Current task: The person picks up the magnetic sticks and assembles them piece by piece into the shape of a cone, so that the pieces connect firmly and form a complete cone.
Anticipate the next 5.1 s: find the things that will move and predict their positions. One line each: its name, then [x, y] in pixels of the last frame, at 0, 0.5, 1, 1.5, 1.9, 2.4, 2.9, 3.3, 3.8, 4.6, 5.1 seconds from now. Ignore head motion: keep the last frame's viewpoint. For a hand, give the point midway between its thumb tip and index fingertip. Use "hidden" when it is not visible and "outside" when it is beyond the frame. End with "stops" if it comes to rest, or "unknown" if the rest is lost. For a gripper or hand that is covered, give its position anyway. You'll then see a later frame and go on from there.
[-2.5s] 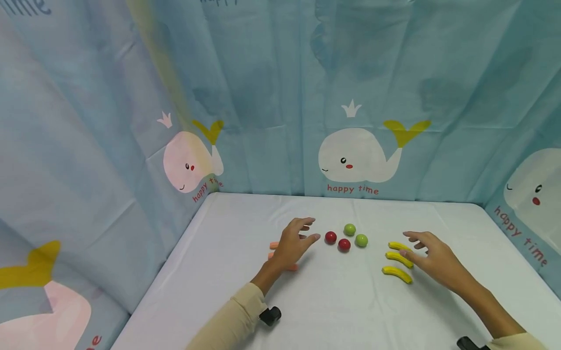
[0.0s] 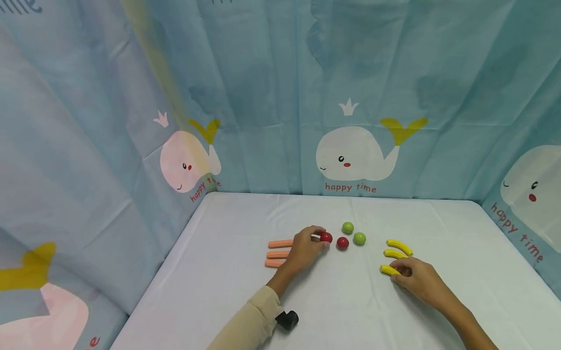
yellow curved magnetic stick: [394, 271] [384, 272] [378, 270] [373, 272] [369, 275] [368, 279] [366, 286] [366, 294] [354, 296] [337, 284] hidden
red magnetic ball: [326, 238] [330, 251] [341, 266] [347, 268] [348, 270] [349, 272] [350, 273] [352, 273] [357, 274] [355, 278] [349, 281]
left hand: [322, 239] [329, 253] [339, 267] [346, 271] [346, 273] [347, 276] [345, 276] [346, 275] [347, 278] [339, 278] [347, 283]
right hand: [387, 275] [378, 275] [372, 274] [367, 275] [364, 279] [361, 282] [358, 286] [351, 277] [349, 276] [352, 280] [348, 283]

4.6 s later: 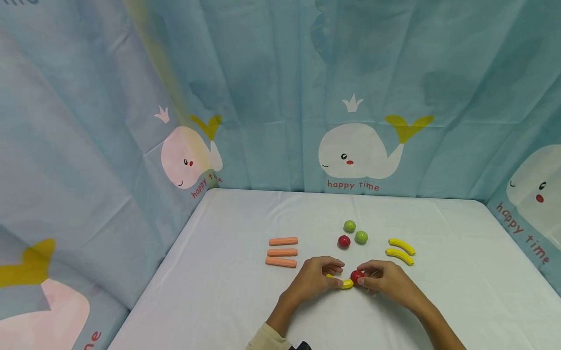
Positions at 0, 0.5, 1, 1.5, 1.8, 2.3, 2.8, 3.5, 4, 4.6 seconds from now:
yellow curved magnetic stick: [401, 254] [401, 254] [401, 254] [401, 254] [398, 254] [398, 258] [397, 263] [381, 265] [367, 270] [367, 272]
left hand: [340, 278] [348, 282] stops
right hand: [353, 280] [349, 282] [383, 255] [399, 253] [398, 255] [395, 261] [394, 264] [376, 264] [362, 268] [361, 269]

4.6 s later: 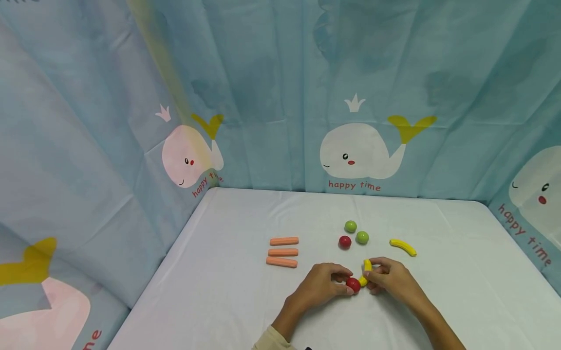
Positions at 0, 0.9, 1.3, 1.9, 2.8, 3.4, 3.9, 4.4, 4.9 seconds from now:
yellow curved magnetic stick: hidden [341, 295] [355, 305] [367, 304] stops
yellow curved magnetic stick: [368, 272] [365, 270] [363, 267] [356, 265] [358, 266] stops
red magnetic ball: [352, 285] [357, 286] [365, 287] [366, 282] stops
left hand: [349, 287] [333, 297] [344, 310] [359, 314] [347, 265] [341, 241] [344, 242] [342, 243] [340, 245]

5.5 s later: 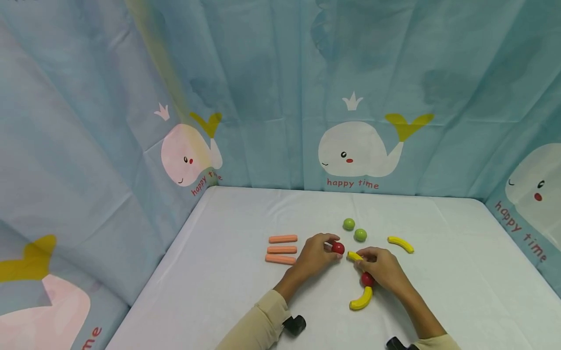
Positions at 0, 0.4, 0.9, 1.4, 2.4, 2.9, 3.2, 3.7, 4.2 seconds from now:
yellow curved magnetic stick: [363, 300] [362, 301] [362, 301] [362, 301] [359, 302] [342, 295] [335, 292] [325, 278] [321, 266]
yellow curved magnetic stick: [359, 260] [359, 259] [358, 259] [357, 260] [362, 269] [364, 274] [365, 279] [358, 287] [348, 290]
red magnetic ball: [367, 279] [367, 279] [367, 279] [367, 279] [365, 283] [359, 290] [354, 293] [341, 288] [329, 282]
red magnetic ball: [337, 249] [341, 252] [341, 254] [341, 254] [342, 254] [352, 257] [358, 260] [364, 267] [363, 277]
left hand: [337, 250] [339, 255] [339, 254] [347, 278] [353, 307] [334, 293] [328, 284] [322, 268] [320, 258]
right hand: [353, 262] [353, 262] [353, 262] [346, 257] [336, 255] [346, 258] [352, 261] [359, 269] [360, 280]

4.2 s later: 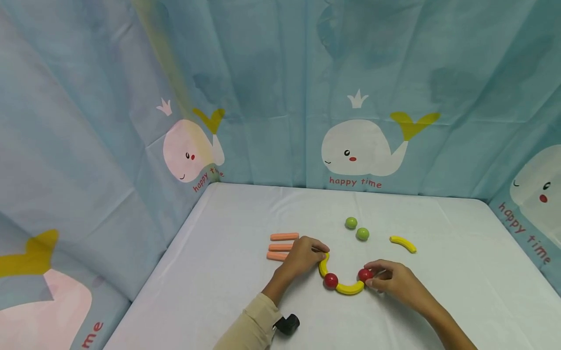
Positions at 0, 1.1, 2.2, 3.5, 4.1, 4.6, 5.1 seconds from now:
yellow curved magnetic stick: [403, 241] [403, 241] [404, 242] [394, 253] [381, 258] [376, 258] [373, 260]
left hand: [323, 256] [359, 274] [364, 281] stops
right hand: [362, 279] [376, 258] [399, 245] [392, 257] [378, 259] [371, 259] [370, 260]

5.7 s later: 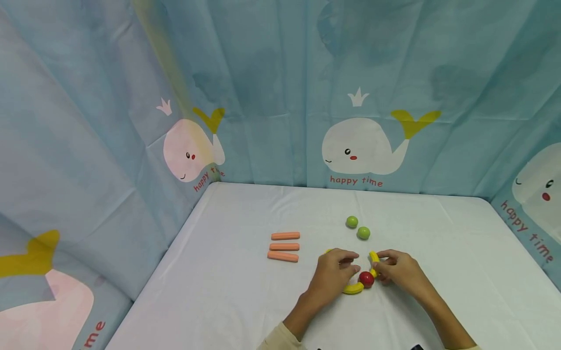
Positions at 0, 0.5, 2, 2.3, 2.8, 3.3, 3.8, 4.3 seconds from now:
yellow curved magnetic stick: [328, 252] [328, 260] [339, 272] stops
yellow curved magnetic stick: [352, 289] [351, 289] [371, 289] stops
red magnetic ball: [329, 277] [332, 278] [351, 288] stops
red magnetic ball: [366, 279] [368, 280] [377, 271] [378, 273] stops
left hand: [355, 264] [324, 256] [335, 266] [335, 265] [336, 264] [336, 241] [342, 219] [349, 220]

